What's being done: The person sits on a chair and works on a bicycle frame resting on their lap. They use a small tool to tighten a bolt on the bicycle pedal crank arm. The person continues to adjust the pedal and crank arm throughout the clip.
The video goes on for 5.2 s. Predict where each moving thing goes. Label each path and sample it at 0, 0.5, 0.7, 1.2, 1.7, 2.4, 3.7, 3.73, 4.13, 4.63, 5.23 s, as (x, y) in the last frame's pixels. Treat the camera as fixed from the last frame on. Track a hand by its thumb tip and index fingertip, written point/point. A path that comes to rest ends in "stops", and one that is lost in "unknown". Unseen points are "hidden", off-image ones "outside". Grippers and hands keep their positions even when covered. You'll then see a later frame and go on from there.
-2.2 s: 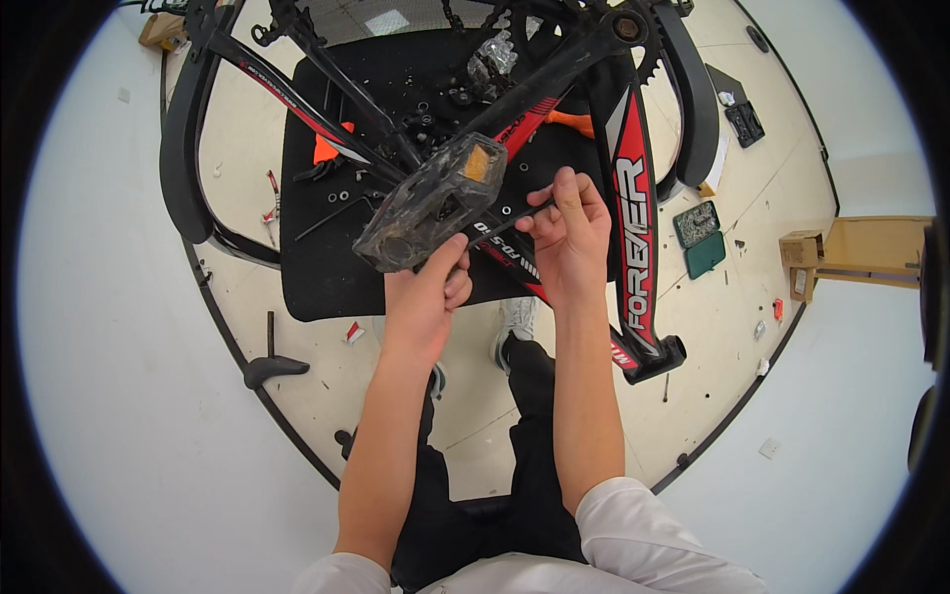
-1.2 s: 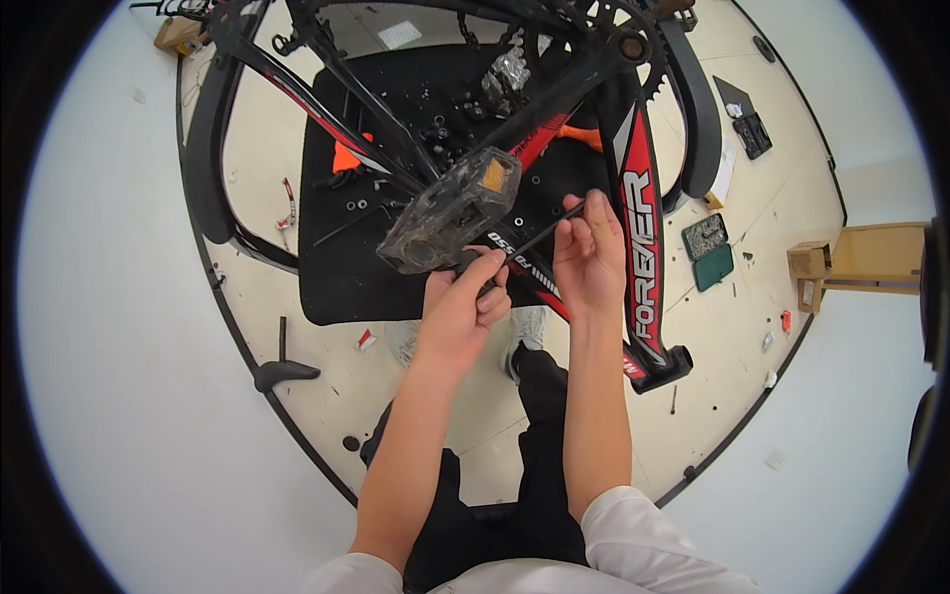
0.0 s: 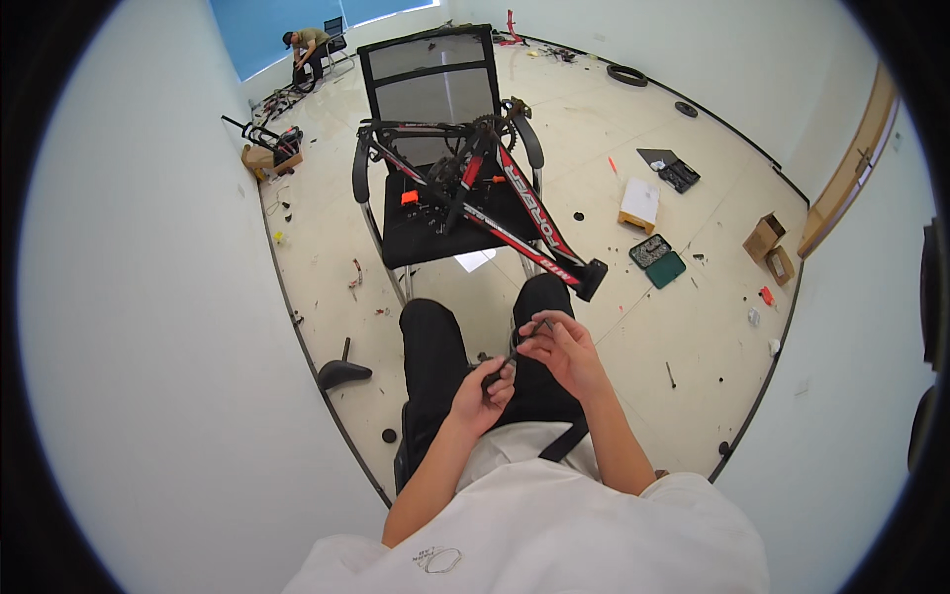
small black bicycle component: (491, 376) (505, 404) (510, 412) (479, 382) (475, 382) (484, 397) (470, 379) (470, 378) (476, 395) stops
black hex key: (525, 340) (534, 380) (537, 399) (527, 371) (526, 368) (526, 368) hidden hidden hidden hidden hidden
left hand: (496, 360)/(501, 368) (511, 385)/(523, 390) (516, 391)/(529, 399) (500, 376)/(499, 378) (496, 374)/(493, 375) (504, 384)/(498, 382) (486, 372)/(486, 373) (485, 369)/(486, 374) (485, 373)/(485, 390) stops
right hand: (557, 325)/(535, 319) (545, 367)/(529, 373) (548, 376)/(537, 384) (563, 328)/(547, 361) (569, 323)/(545, 350) (570, 326)/(545, 349) (499, 383)/(491, 393) (498, 384)/(489, 391) (490, 396)/(496, 394) stops

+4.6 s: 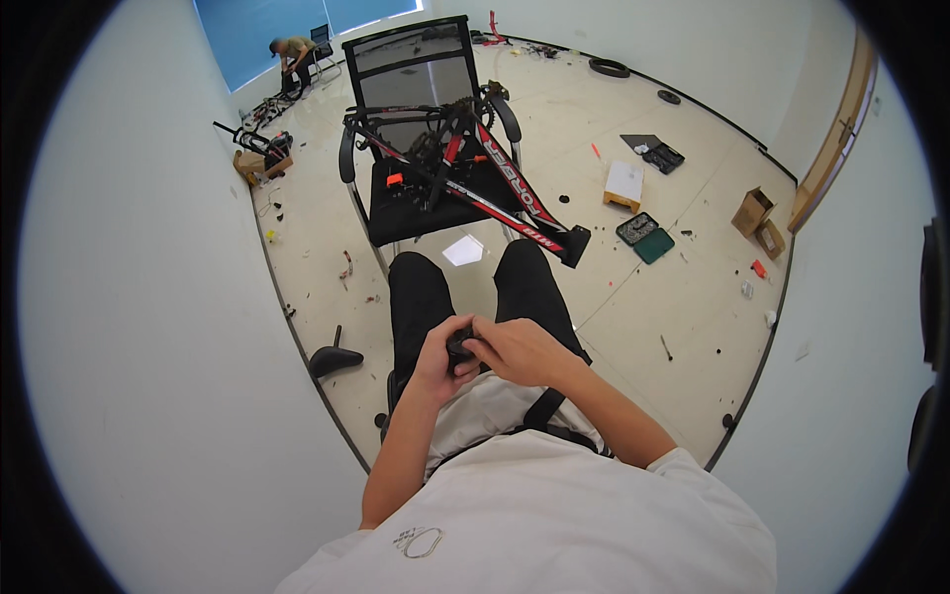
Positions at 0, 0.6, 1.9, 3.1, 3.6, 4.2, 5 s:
small black bicycle component: (459, 346) (456, 342) (460, 342) (459, 348) (472, 346) (445, 343) (480, 344)
black hex key: hidden hidden (486, 343) (502, 335) hidden hidden (502, 299)
left hand: (465, 315)/(471, 335) (461, 314)/(466, 336) (463, 315)/(469, 328) (463, 314)/(465, 335) (487, 331)/(487, 350) (447, 313)/(447, 331) (510, 355)/(502, 347)
right hand: (471, 346)/(483, 335) (471, 347)/(484, 337) (481, 351)/(493, 336) (516, 328)/(520, 318) (484, 285)/(486, 299) (439, 416)/(458, 406) (505, 299)/(480, 297)

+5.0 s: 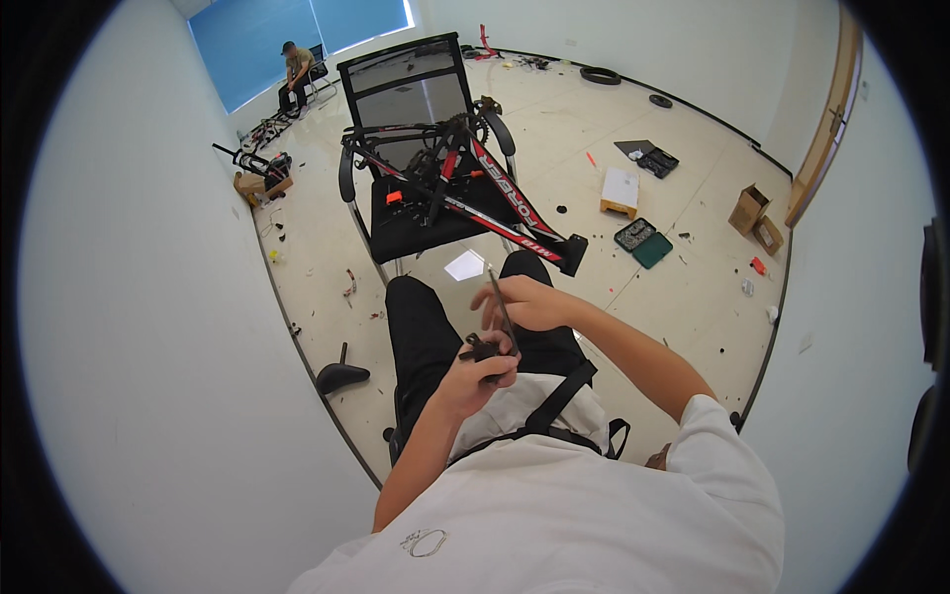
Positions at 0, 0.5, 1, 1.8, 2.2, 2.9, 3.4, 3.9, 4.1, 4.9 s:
small black bicycle component: (482, 352) (424, 335) (453, 348) (461, 335) (424, 338) (403, 323) (407, 327) (472, 344) (445, 345) (433, 342)
black hex key: (502, 309) (471, 327) (494, 384) (481, 336) (476, 317) (445, 335) (453, 338) (459, 337) (462, 336) (470, 334)
left hand: (511, 362)/(503, 354) (433, 324)/(434, 320) (465, 338)/(470, 338) (474, 343)/(475, 338) (445, 333)/(444, 332) (422, 312)/(420, 316) (428, 315)/(426, 320) (495, 345)/(492, 346) (460, 334)/(460, 336) (447, 333)/(446, 338)
right hand: (505, 308)/(481, 308) (496, 359)/(497, 348) (492, 389)/(489, 390) (448, 404)/(439, 401) (479, 287)/(489, 296) (450, 350)/(460, 391) (463, 332)/(472, 389) (440, 280)/(428, 276) (455, 333)/(466, 321) (460, 334)/(475, 331)

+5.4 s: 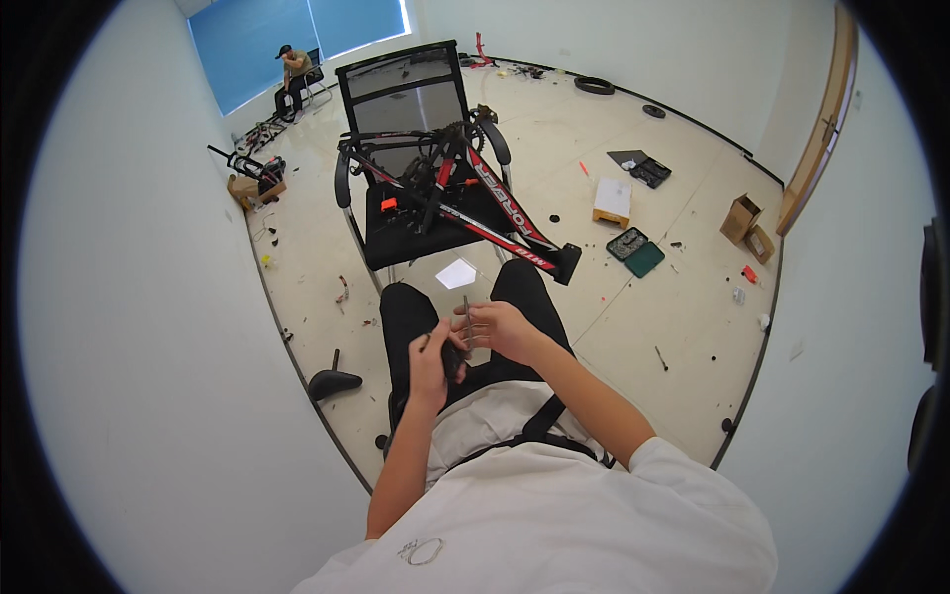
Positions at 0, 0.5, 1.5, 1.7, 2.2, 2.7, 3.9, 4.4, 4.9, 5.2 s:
small black bicycle component: (450, 358) (471, 385) (491, 373) (472, 366) (422, 348) (434, 348) (424, 342) (427, 348) (421, 350) (426, 361)
black hex key: (466, 322) (470, 327) (481, 341) (477, 336) (468, 323) (489, 324) hidden (472, 323) (474, 329) (489, 339)
left hand: (442, 320)/(459, 349) (453, 342)/(466, 368) (507, 358)/(512, 362) (467, 349)/(475, 343) (431, 328)/(438, 320) (455, 334)/(455, 329) (442, 334)/(435, 333) (447, 334)/(442, 336) (445, 349)/(438, 341) (458, 366)/(444, 356)
right hand: (472, 304)/(457, 312) (416, 324)/(435, 338) (441, 303)/(425, 317) (425, 358)/(426, 360) (513, 329)/(492, 320) (723, 90)/(684, 66) (579, 343)/(563, 339) (604, 281)/(582, 278) outside/(587, 17) (498, 291)/(481, 303)

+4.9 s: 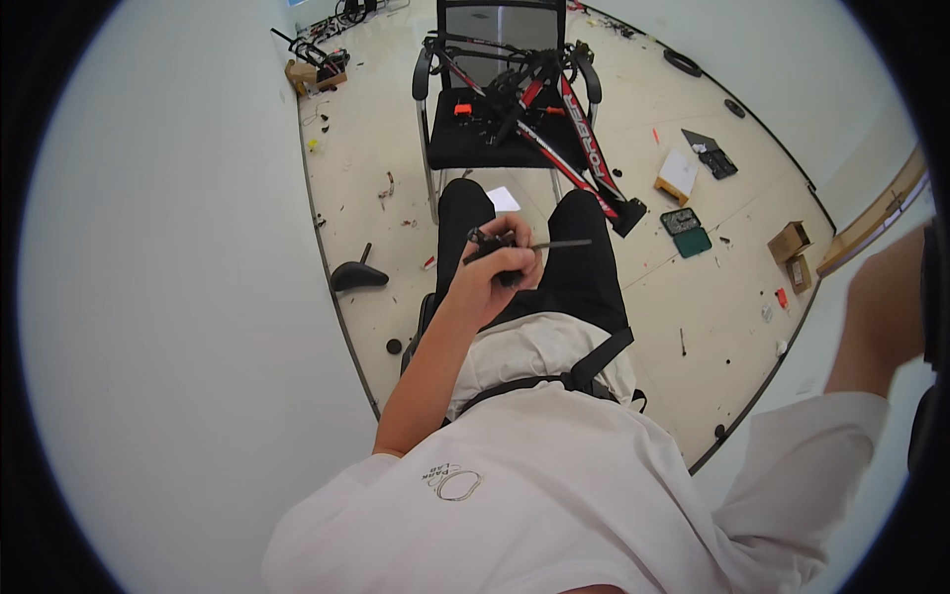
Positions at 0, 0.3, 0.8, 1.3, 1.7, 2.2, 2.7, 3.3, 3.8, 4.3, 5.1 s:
small black bicycle component: (497, 252) (506, 264) (475, 255) (516, 285) (478, 245) (516, 287) (502, 277) (545, 301) (549, 282) (517, 269) (527, 276)
black hex key: (560, 244) (580, 257) (527, 250) (563, 282) (539, 263) hidden hidden hidden hidden (549, 270) hidden
left hand: (526, 257)/(517, 248) (541, 277)/(526, 264) (497, 240)/(494, 238) (538, 291)/(543, 284) (510, 246)/(504, 247) (532, 274)/(535, 271) (514, 264)/(516, 265) (554, 268)/(552, 295) (553, 265)/(549, 280) (523, 241)/(520, 258) (537, 252)/(533, 269)

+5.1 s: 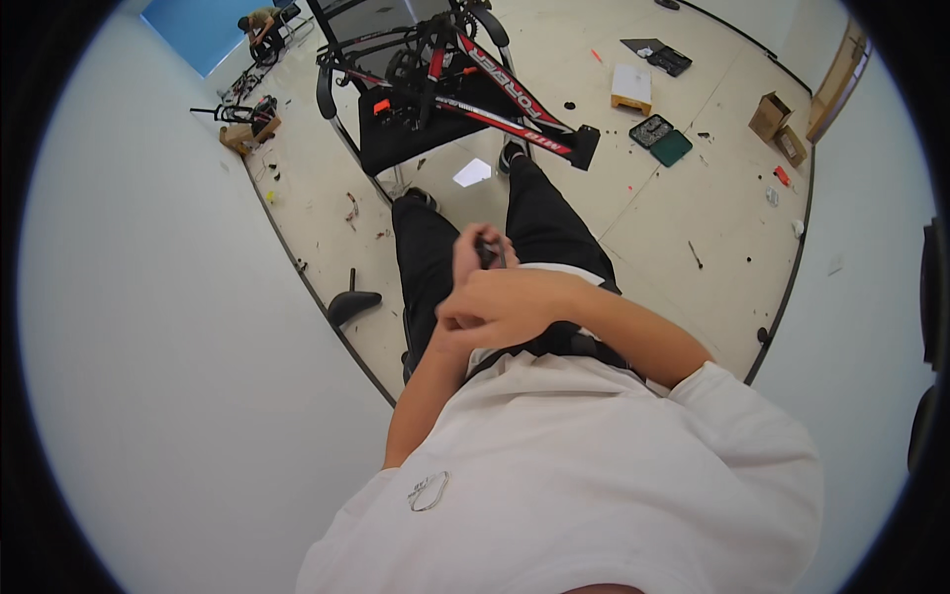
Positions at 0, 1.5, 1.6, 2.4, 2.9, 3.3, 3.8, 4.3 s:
small black bicycle component: (484, 251) (489, 266) (486, 259) (484, 261) (447, 258) (502, 264) (469, 258) (507, 261)
black hex key: hidden (519, 242) (521, 237) (499, 236) (483, 235) (495, 233) (511, 231) (524, 222)
left hand: (486, 222)/(487, 242) (497, 263)/(494, 258) (487, 249)/(485, 248) (487, 251)/(488, 253) (447, 239)/(446, 239) (519, 261)/(519, 255) (474, 243)/(481, 239) (511, 234)/(516, 253)
right hand: (454, 329)/(474, 314) (509, 221)/(527, 225) (534, 242)/(561, 255) (482, 283)/(510, 299) (499, 244)/(516, 249) (446, 204)/(421, 180) (508, 200)/(538, 219) (482, 135)/(500, 166)

